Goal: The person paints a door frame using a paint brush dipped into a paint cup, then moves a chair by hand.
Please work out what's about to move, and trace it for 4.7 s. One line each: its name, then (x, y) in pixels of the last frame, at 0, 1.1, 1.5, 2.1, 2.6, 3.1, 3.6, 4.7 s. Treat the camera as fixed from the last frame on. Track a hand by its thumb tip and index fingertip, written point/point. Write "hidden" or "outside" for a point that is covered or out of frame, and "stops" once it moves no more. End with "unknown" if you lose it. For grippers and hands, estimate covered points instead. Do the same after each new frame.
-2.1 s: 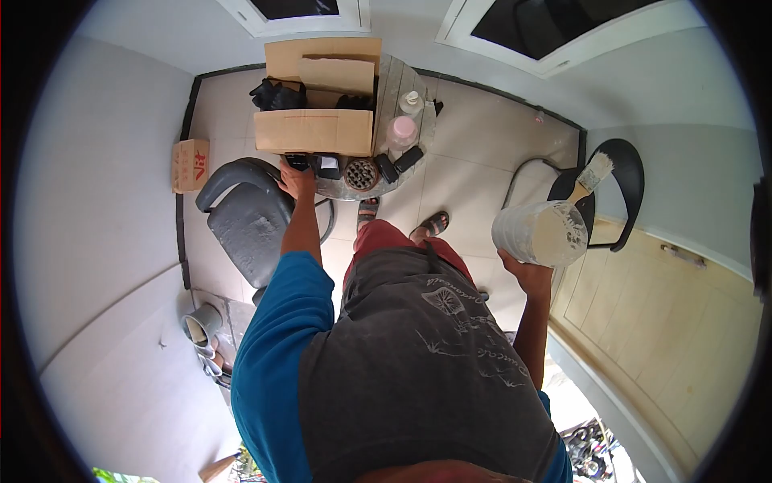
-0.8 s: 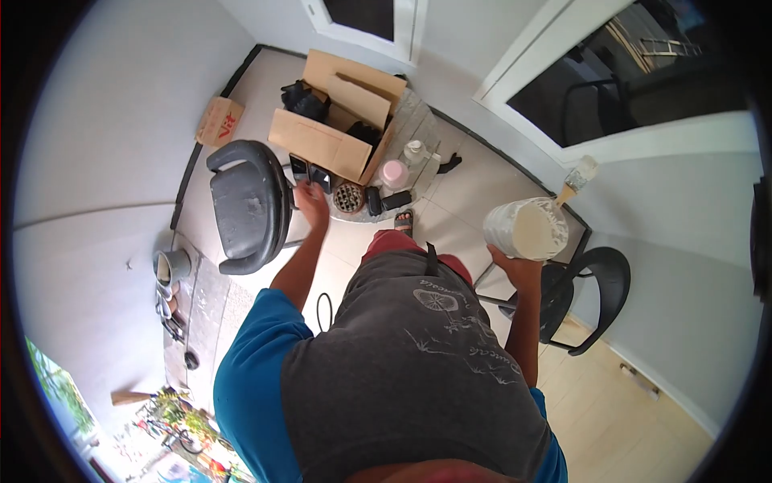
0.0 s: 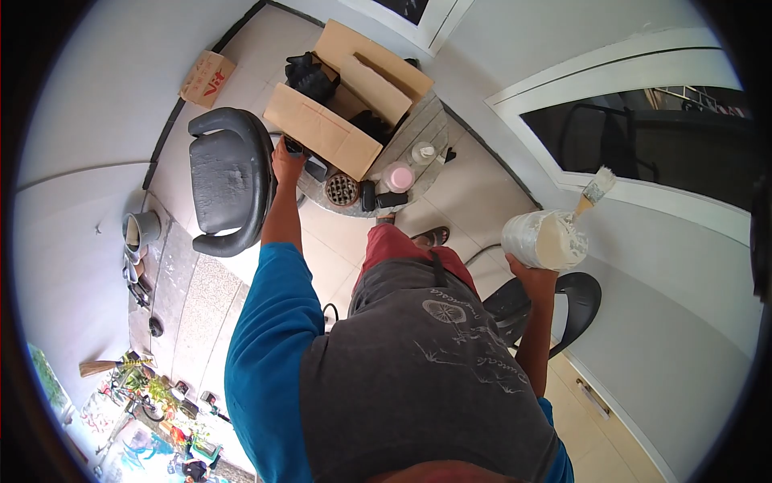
white plastic paint cup: (546, 240) (545, 217) (538, 175) (521, 133) (482, 117) (430, 109) (422, 116) (421, 116)
wooden-handled paint brush: (590, 197) (586, 169) (571, 124) (543, 84) (551, 87) (550, 118) (536, 126) (456, 95)
left hand: (304, 155)/(284, 134) (301, 157)/(281, 141) (308, 126)/(293, 115) (545, 158)/(510, 110) (493, 129)/(468, 105) (443, 116)/(419, 109) (440, 116)/(406, 119) (456, 173)/(445, 166)
right hand: (507, 259)/(534, 228) (508, 238)/(530, 206) (513, 201)/(526, 163) (510, 161)/(515, 118) (536, 135)/(536, 117) (555, 148)/(553, 134) (543, 154)/(541, 142) (460, 109)/(457, 111)

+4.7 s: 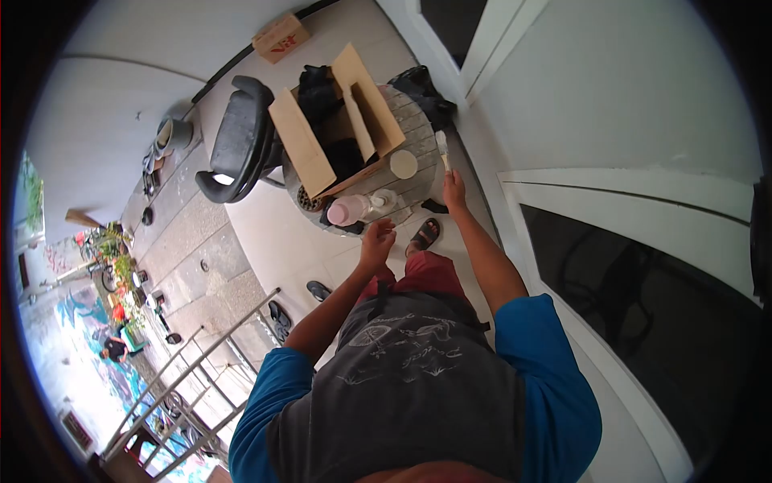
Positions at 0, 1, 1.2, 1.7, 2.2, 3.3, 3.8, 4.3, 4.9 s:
wooden-handled paint brush: (445, 158) (411, 171) (410, 170) (409, 170) (409, 170) hidden hidden hidden hidden
black padded armchair: (239, 140) (239, 140) (239, 140) (239, 140) (239, 140) (239, 140) (237, 143) (239, 142) (218, 138)
left hand: (394, 233)/(389, 221) (375, 229)/(371, 217) (372, 230)/(369, 218) (360, 240)/(355, 228) (257, 240)/(244, 225) (187, 219)/(176, 214) (205, 198)/(203, 205) (207, 186)/(209, 199) (194, 179)/(201, 181)
right hand: (445, 173)/(444, 173) (414, 180)/(420, 169) (414, 182)/(422, 168) (422, 181)/(436, 165) (398, 201)/(410, 176) (231, 135)/(245, 118) (256, 109)/(280, 90) (261, 119)/(278, 114) (216, 105)/(232, 96)

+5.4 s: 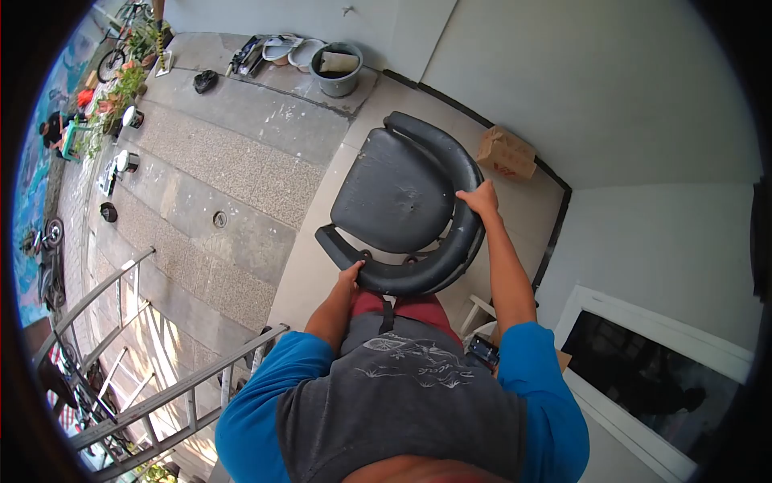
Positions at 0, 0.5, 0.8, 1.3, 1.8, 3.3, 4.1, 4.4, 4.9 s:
black padded armchair: (401, 203) (375, 188) (369, 185) (361, 180) (354, 161) (374, 132) (396, 101) (396, 104) (409, 98)
left hand: (364, 260)/(365, 265) (367, 253)/(363, 272) (370, 257)/(365, 279) (365, 247)/(359, 274) (361, 224)/(354, 254) (399, 184)/(405, 189) (447, 137)/(446, 150) (469, 181)/(464, 194) (466, 168)/(455, 177)
right hand: (459, 194)/(486, 185) (408, 149)/(427, 125) (394, 141)/(408, 114) (380, 130)/(394, 103) (367, 102)/(371, 74) (424, 80)/(432, 75) (422, 42)/(423, 41) (426, 41)/(428, 40) (445, 79)/(433, 63)

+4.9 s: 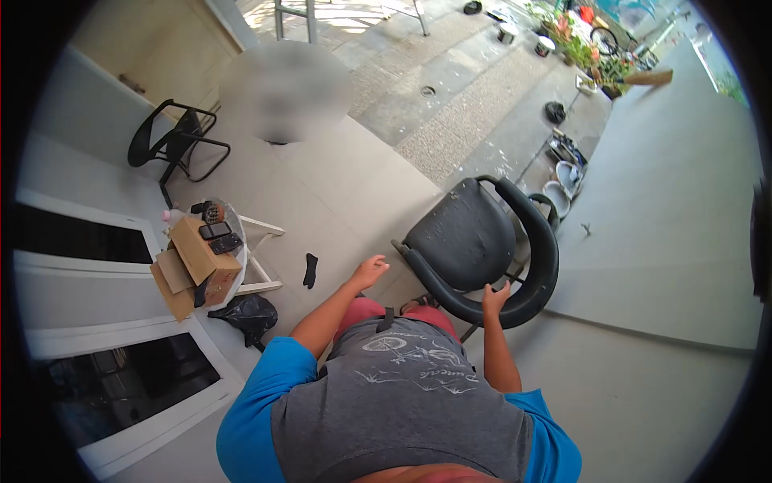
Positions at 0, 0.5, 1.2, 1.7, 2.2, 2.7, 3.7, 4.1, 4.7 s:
left hand: (387, 267)/(383, 258) (307, 260)/(307, 249) (183, 305)/(176, 303) (188, 311)/(182, 315) (194, 312)/(187, 316) (178, 282)/(168, 286) (172, 167)/(163, 171) (161, 146)/(153, 148) (149, 138)/(142, 142)
right hand: (488, 283)/(508, 279) (372, 237)/(385, 215) (202, 200)/(204, 194) (172, 205)/(173, 210) (162, 233)/(163, 239) (163, 215)/(165, 219) (170, 119)/(170, 124) (158, 115)/(159, 119) (149, 114)/(150, 119)

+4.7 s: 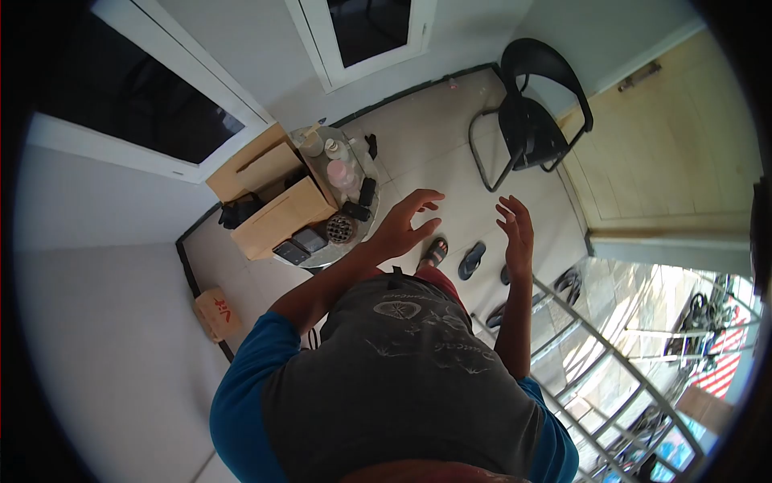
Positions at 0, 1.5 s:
left hand: (436, 226)/(441, 198) (392, 111)/(380, 93)
right hand: (511, 213)/(510, 196) (391, 77)/(385, 68)

